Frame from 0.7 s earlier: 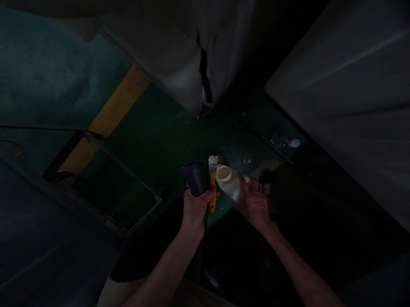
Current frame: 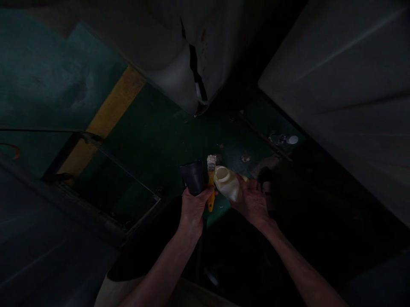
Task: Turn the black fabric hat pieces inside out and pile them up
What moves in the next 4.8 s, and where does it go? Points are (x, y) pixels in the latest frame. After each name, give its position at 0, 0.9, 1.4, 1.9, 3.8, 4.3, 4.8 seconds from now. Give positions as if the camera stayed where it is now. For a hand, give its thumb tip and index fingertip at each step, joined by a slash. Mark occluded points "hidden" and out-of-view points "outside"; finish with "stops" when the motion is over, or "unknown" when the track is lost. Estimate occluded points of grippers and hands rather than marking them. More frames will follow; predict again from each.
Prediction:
black pestle-shaped hand tool: (193, 178) (194, 178) (193, 179) (193, 178) (207, 191) hidden hidden
white plastic glue bottle: (228, 183) (229, 183) (227, 176) (225, 174) (239, 188) stops
left hand: (217, 186)/(207, 181) (218, 187)/(208, 182) (217, 187)/(207, 182) (217, 186)/(207, 185) (235, 215)/(220, 201) unknown
right hand: (233, 199)/(238, 175) (233, 196)/(239, 175) (230, 188)/(236, 171) (226, 184)/(233, 170) unknown

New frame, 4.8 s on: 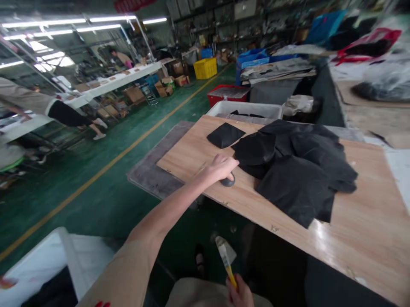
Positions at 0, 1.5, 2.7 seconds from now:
yellow-handled brush: (229, 269) (181, 244) (141, 156)
thin-framed eyeglasses: hidden outside (171, 139)
left hand: (232, 180)/(235, 169) (55, 204)/(88, 206) (136, 185)/(131, 193)
right hand: (224, 277)/(227, 285) (172, 247)/(182, 257) (139, 158)/(140, 168)

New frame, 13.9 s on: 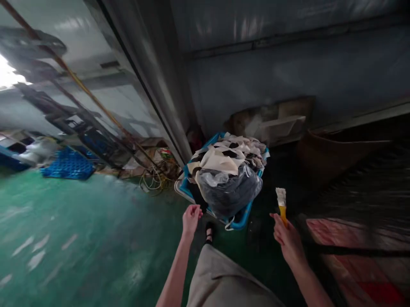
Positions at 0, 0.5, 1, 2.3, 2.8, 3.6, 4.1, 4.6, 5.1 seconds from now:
yellow-handled brush: (283, 209) (250, 167) (237, 161) (226, 155) (219, 161) hidden hidden hidden (221, 175)
cream fabric scrap: (220, 162) (220, 162) (219, 160) (210, 153) (212, 153) (222, 157) (222, 157) (221, 159) (222, 162)
left hand: (200, 205)/(200, 207) (204, 164)/(204, 164) (203, 157)/(204, 159) (203, 148)/(204, 150) (209, 147)/(216, 152) (214, 151)/(220, 157) (215, 151)/(221, 157) (213, 153)/(217, 159) (213, 157)/(218, 160)
right hand: (273, 214)/(269, 214) (240, 169)/(244, 174) (230, 161)/(233, 165) (225, 157)/(221, 160) (218, 167)/(217, 172) (217, 171)/(215, 174) (217, 171)/(214, 176) (217, 174)/(215, 177) (217, 175)/(216, 180)

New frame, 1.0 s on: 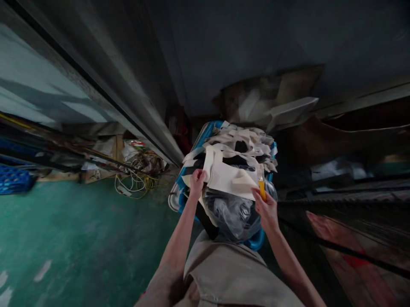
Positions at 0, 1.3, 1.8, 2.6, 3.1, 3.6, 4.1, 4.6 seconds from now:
yellow-handled brush: (262, 188) (251, 188) (240, 194) hidden hidden hidden (243, 212) (240, 213)
cream fabric scrap: (231, 180) (227, 187) (231, 188) (245, 190) (245, 191) (243, 192) (244, 195) hidden
left hand: (205, 172)/(206, 173) (215, 179)/(212, 177) (227, 182)/(233, 180) (233, 182)/(238, 184) (234, 182)/(239, 185) (230, 183)/(233, 187) (229, 187)/(235, 188) unknown
right hand: (253, 191)/(252, 189) (254, 198)/(243, 193) (242, 208)/(240, 213) (239, 210)/(234, 210) (237, 208)/(234, 214) (237, 212)/(233, 212) (239, 215)/(236, 218) (238, 214)/(236, 220)

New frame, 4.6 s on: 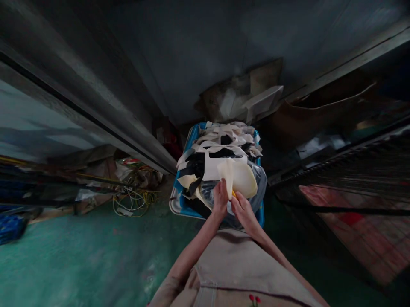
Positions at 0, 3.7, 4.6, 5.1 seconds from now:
yellow-handled brush: (233, 194) outside hidden hidden
right hand: (232, 195)/(232, 202) outside unknown

